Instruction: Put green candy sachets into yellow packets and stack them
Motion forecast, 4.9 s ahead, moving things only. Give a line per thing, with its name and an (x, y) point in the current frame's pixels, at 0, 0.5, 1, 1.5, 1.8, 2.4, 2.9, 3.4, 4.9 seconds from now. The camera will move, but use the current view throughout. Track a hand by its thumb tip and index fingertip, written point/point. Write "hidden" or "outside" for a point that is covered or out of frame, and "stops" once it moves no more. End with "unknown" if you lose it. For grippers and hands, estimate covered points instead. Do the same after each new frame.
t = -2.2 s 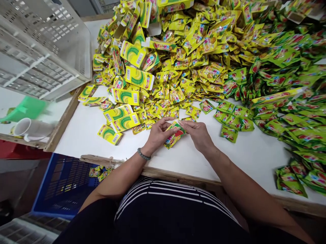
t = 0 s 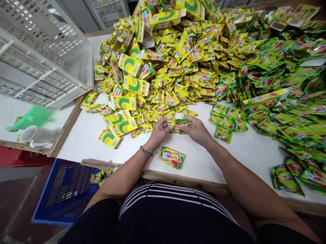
yellow watermelon candy packet: (124, 127) (124, 127) (124, 127) (124, 127) (126, 127) (160, 125) (160, 136) (167, 133) (169, 137)
green candy sachet: (180, 125) (176, 126) (176, 125) (172, 132) (175, 129) (187, 120) (185, 122) (185, 121) (180, 129)
left hand: (178, 127)/(170, 123) (175, 134)/(172, 125) (175, 127)/(173, 123) (168, 126)/(163, 124) (129, 133)/(125, 122) (164, 124)/(159, 111) (151, 125)/(152, 122) (172, 130)/(166, 129) (176, 132)/(173, 131)
right hand: (175, 126)/(178, 124) (174, 126)/(179, 122) (173, 127)/(176, 125) (172, 130)/(174, 126) (175, 127)/(177, 122) (184, 120)/(188, 114) (182, 122)/(184, 117) (181, 121)/(183, 116) (178, 125)/(177, 125)

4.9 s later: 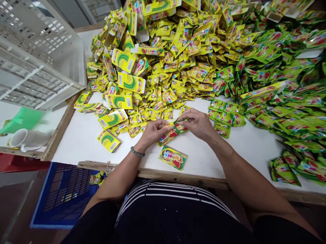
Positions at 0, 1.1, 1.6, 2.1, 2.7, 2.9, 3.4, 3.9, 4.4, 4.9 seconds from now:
yellow watermelon candy packet: (169, 135) (167, 131) (166, 131) (164, 130) (166, 134) (169, 132) (166, 134) (176, 163) stops
yellow candy sachet: (187, 112) (187, 112) (187, 112) (187, 112) (187, 112) (187, 112) (187, 112) (187, 112) (236, 98) (197, 111)
bunch of green candy sachets: (225, 117) (225, 117) (225, 117) (225, 117) (225, 117) (225, 117) (225, 117) (225, 117) (220, 113) (206, 128)
left hand: (176, 130)/(172, 128) (172, 126)/(169, 120) (168, 121)/(166, 115) (168, 123)/(164, 117) (170, 124)/(162, 118) (171, 125)/(166, 119) (168, 124)/(166, 120) (173, 128)/(173, 130) (191, 123)/(190, 118) (186, 117)/(180, 112)
right hand: (178, 122)/(176, 123) (172, 121)/(171, 122) (170, 122)/(169, 114) (169, 124)/(169, 125) (169, 125)/(170, 122) (172, 121)/(173, 121) (171, 126)/(168, 126) (188, 112)/(188, 107) (226, 99)/(227, 98) (194, 112)/(196, 106)

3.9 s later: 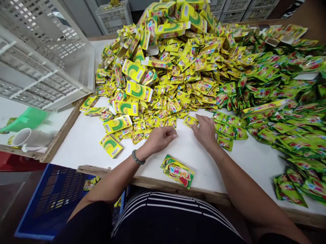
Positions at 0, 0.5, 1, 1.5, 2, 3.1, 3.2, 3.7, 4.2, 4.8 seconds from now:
yellow watermelon candy packet: hidden hidden hidden hidden hidden (148, 134) (158, 135) (178, 142) (177, 141) (176, 140)
yellow candy sachet: (192, 122) (241, 112) (203, 122) (194, 129) (190, 132) (200, 126) (201, 126) (190, 132) (186, 131) (184, 131)
green candy sachet: hidden hidden (192, 126) (188, 134) (185, 138) (190, 130) (190, 129) (186, 137) (182, 136) hidden
bunch of green candy sachets: (229, 129) (227, 126) (214, 140) (220, 136) stops
left hand: (178, 138)/(178, 139) (196, 134)/(195, 129) (190, 127)/(185, 122) (188, 126)/(182, 125) (190, 134)/(183, 128) (157, 137)/(149, 131) (166, 140)/(159, 133) (190, 147)/(186, 137) (188, 144)/(186, 136) (188, 144)/(184, 138)
right hand: (193, 123)/(193, 117) (230, 113)/(232, 112) (199, 122)/(201, 117) (190, 127)/(192, 124) (186, 132)/(185, 128) unknown

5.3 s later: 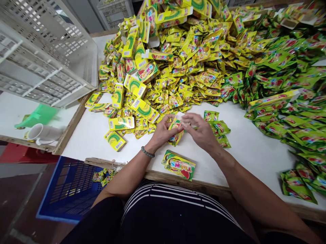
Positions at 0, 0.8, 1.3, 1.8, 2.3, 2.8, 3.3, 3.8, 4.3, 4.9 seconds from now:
yellow watermelon candy packet: (176, 131) (173, 129) (176, 131) (174, 131) (180, 144) (182, 165) stops
yellow watermelon candy packet: (179, 118) (179, 118) (179, 118) (179, 118) (179, 118) (182, 123) (176, 128) (173, 134) (163, 129) (170, 133)
green candy sachet: (199, 134) (199, 134) (199, 134) (199, 134) (199, 134) (199, 132) (198, 117) (183, 125) (168, 118) hidden
yellow candy sachet: hidden hidden hidden hidden hidden hidden hidden hidden (174, 104) (182, 121)
left hand: (184, 129)/(178, 119) (178, 122)/(173, 115) (180, 124)/(175, 117) (177, 123)/(173, 119) (185, 135)/(183, 128) (184, 130)/(185, 117) (181, 128)/(178, 124) (179, 129)/(177, 127) (171, 123)/(166, 120) (178, 128)/(177, 118)
right hand: (182, 124)/(181, 120) (180, 125)/(177, 117) (183, 121)/(182, 121) (183, 124)/(175, 124) (194, 117)/(189, 112) (197, 134)/(199, 128) (196, 114)/(198, 116) (181, 124)/(187, 127) (178, 100)/(171, 101) (183, 118)/(185, 119)

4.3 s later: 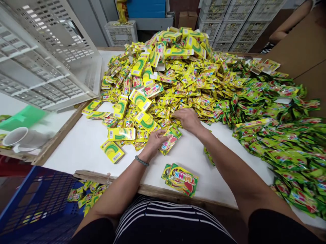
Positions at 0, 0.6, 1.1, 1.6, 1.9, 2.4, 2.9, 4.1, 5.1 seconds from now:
yellow watermelon candy packet: (169, 142) (174, 146) (177, 145) (176, 138) (175, 141) stops
yellow candy sachet: (176, 119) (185, 136) (182, 136) hidden hidden hidden hidden hidden hidden
left hand: (176, 136)/(169, 133) (182, 141)/(180, 133) (185, 143)/(181, 134) (182, 134)/(174, 125) (183, 137)/(177, 130) (183, 138)/(174, 131) (184, 140)/(180, 133) (181, 136)/(177, 130) (179, 135)/(178, 132)
right hand: (180, 116)/(173, 116) (186, 133)/(187, 134) (185, 135)/(183, 137) (183, 135)/(181, 131) (181, 137)/(178, 133) (181, 137)/(181, 136) (184, 135)/(184, 138) (185, 139)/(180, 139) (186, 140)/(184, 141)

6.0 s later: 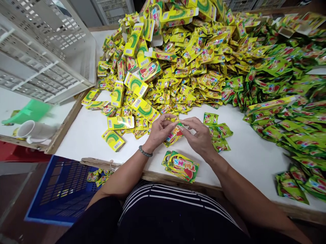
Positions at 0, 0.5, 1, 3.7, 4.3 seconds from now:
yellow watermelon candy packet: (183, 166) (183, 166) (176, 174) hidden hidden
yellow watermelon candy packet: (174, 134) (188, 168) (181, 171) hidden hidden
left hand: (180, 124)/(176, 119) (203, 173)/(200, 155) (186, 192)/(184, 167) unknown
right hand: (180, 127)/(177, 123) (206, 109)/(201, 109) (208, 109)/(203, 111) (196, 124)/(199, 118) (194, 119)/(198, 113)

